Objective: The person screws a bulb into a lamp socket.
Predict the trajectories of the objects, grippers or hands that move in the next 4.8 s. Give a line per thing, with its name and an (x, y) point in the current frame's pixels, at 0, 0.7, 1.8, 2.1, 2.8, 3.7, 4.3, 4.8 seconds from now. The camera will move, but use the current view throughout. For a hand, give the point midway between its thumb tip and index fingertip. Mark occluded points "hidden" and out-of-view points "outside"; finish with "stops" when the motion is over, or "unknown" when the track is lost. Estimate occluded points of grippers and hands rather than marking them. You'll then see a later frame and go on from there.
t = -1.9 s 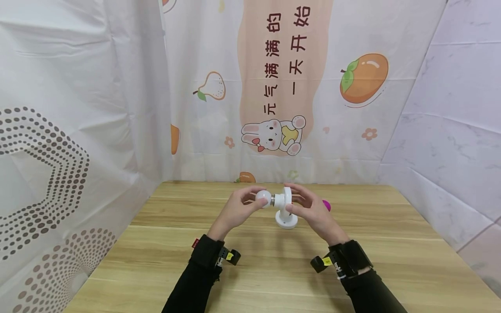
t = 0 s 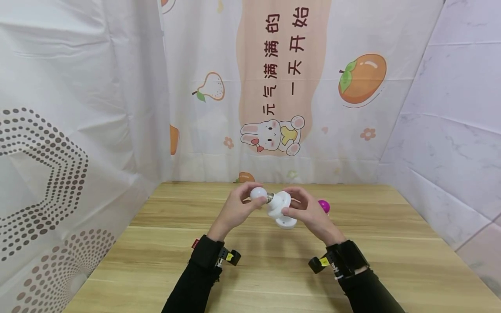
white light bulb: (260, 196) (254, 200) (263, 231) stops
white lamp socket: (279, 204) (282, 200) (281, 200) (281, 200) (280, 197) (271, 194) (248, 185) (244, 185)
left hand: (270, 194) (264, 198) (271, 234) (272, 234) (278, 202) (271, 192) (249, 181) (244, 179)
right hand: (287, 202) (292, 198) (292, 199) (292, 199) (291, 197) (283, 200) (270, 205) (260, 225)

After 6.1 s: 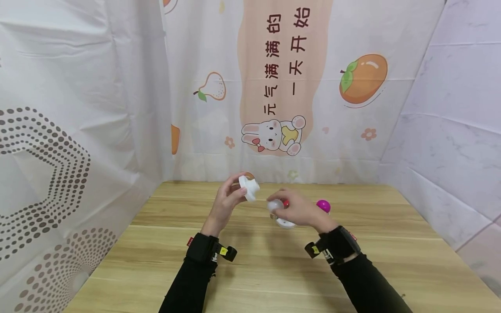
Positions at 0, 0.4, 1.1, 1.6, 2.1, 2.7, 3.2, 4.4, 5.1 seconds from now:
white light bulb: (275, 206) (281, 194) (283, 191) (280, 193) (281, 194) (281, 197) (284, 198) (281, 193) (281, 194)
white lamp socket: (249, 188) (252, 191) (258, 194) (261, 196) (262, 197) stops
left hand: (250, 181) (254, 184) (260, 188) (264, 190) (264, 190) (267, 194) (271, 198) (267, 193) (267, 196)
right hand: (274, 208) (285, 194) (289, 191) (286, 194) stops

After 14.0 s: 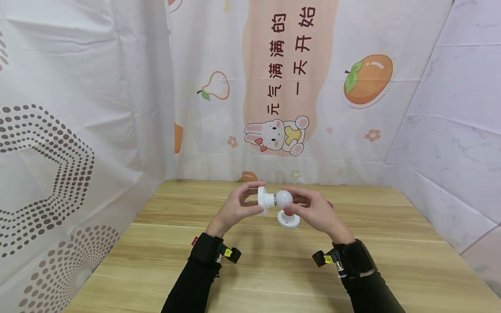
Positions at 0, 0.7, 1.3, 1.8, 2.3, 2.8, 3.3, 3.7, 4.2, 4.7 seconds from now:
white light bulb: (283, 199) (283, 200) (282, 198) (283, 199) (283, 199) (281, 192) (277, 182) (277, 182) (273, 187) (263, 194)
left hand: (269, 197) (269, 197) (267, 193) (268, 195) (269, 195) (266, 193) (266, 195) (268, 197) (265, 200) (261, 210)
right hand: (287, 200) (288, 199) (286, 203) (286, 203) (286, 202) (289, 193) (281, 203) (281, 203) (275, 206) (267, 215)

